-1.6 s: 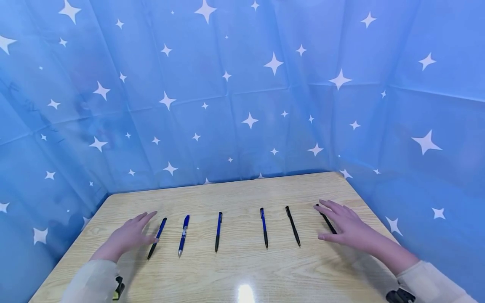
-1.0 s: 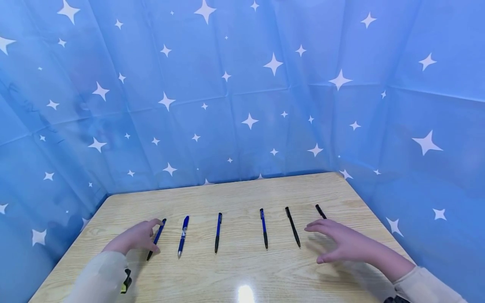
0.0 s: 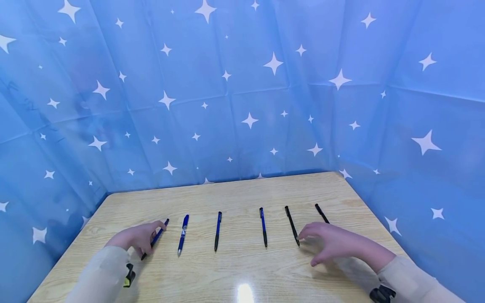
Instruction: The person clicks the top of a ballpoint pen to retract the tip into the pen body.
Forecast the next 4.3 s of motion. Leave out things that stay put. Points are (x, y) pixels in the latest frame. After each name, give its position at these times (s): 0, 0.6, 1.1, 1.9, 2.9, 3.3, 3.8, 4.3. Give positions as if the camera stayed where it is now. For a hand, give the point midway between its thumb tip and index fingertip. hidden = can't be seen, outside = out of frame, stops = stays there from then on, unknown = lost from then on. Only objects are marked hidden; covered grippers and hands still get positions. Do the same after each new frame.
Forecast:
blue pen with black grip: (155, 239) (166, 228) (186, 221) (219, 214) (245, 209) (253, 206) (257, 201) (257, 201)
left hand: (162, 243) (172, 231) (192, 224) (222, 221) (252, 214) (260, 211) stops
right hand: (310, 252) (296, 240) (277, 228) (256, 211) (257, 191) (263, 187) (266, 182) (264, 182)

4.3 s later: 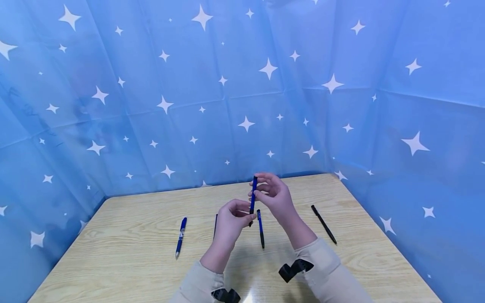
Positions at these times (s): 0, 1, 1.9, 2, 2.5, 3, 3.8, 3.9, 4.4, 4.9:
blue pen with black grip: (253, 202) (249, 201) (226, 199) (221, 200) (195, 209) (172, 221) (150, 238) stops
left hand: (259, 210) (256, 209) (231, 208) (226, 208) (201, 214) (176, 227) (155, 244) (153, 245) (153, 246) (156, 236)
right hand: (260, 183) (257, 183) (261, 188) (262, 192) (265, 217) (278, 233) (294, 243) (296, 243) (297, 243) (290, 237)

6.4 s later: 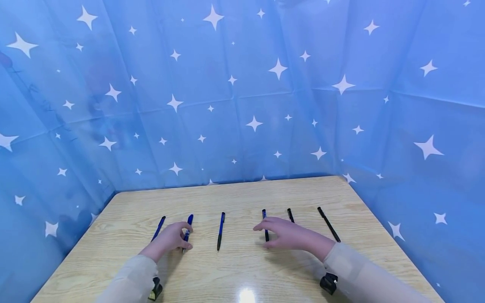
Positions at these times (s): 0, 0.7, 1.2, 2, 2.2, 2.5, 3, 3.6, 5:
blue and white patterned pen: (187, 234) (199, 233) (215, 227) (240, 209) (245, 207) (251, 204) (256, 202) stops
left hand: (198, 240) (204, 240) (222, 235) (244, 217) (249, 215) (256, 212) (261, 214) stops
right hand: (264, 238) (258, 229) (252, 221) (259, 191) (260, 189) (264, 183) (265, 183) (266, 181) (266, 179)

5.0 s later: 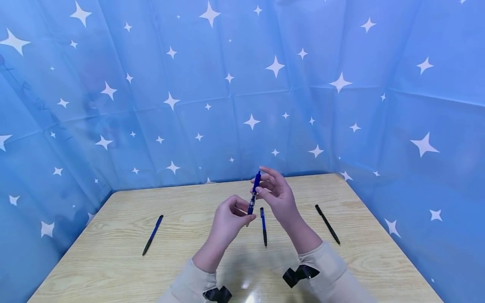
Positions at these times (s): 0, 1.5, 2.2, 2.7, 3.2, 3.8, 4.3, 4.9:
blue and white patterned pen: (253, 199) (190, 215) (180, 224) (181, 227) stops
left hand: (258, 212) (201, 217) (183, 230) (184, 236) (184, 231) (212, 229) (226, 235) (228, 237)
right hand: (264, 177) (274, 223) (280, 231) (281, 236) (281, 236) (273, 236) (264, 240) (259, 243)

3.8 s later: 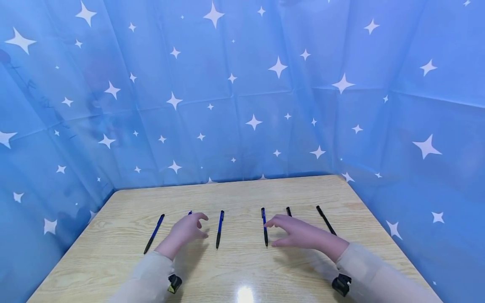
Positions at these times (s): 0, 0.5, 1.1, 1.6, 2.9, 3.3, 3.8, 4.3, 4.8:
blue pen with black grip: (220, 230) (220, 230) (220, 229) (221, 228) (237, 200) (245, 202) (248, 200) (250, 198) (251, 197)
left hand: (213, 229) (228, 235) (229, 236) (227, 236) (243, 209) (250, 212) (254, 211) (257, 208) (258, 208)
right hand: (275, 236) (265, 240) (260, 243) (258, 239) (254, 193) (257, 185) (256, 183) (258, 181) (259, 180)

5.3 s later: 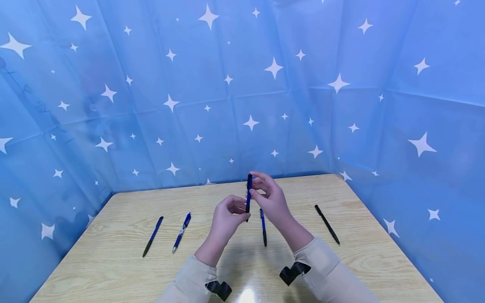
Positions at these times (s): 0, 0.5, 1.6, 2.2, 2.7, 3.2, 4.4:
blue pen with black grip: (249, 198) (250, 199) (235, 204) (217, 220) (204, 228) (204, 230) (205, 225)
left hand: (255, 208) (255, 210) (240, 210) (223, 228) (211, 234) (210, 238) (218, 230)
right hand: (256, 182) (256, 183) (263, 197) (267, 220) (268, 232) (272, 237) (276, 224)

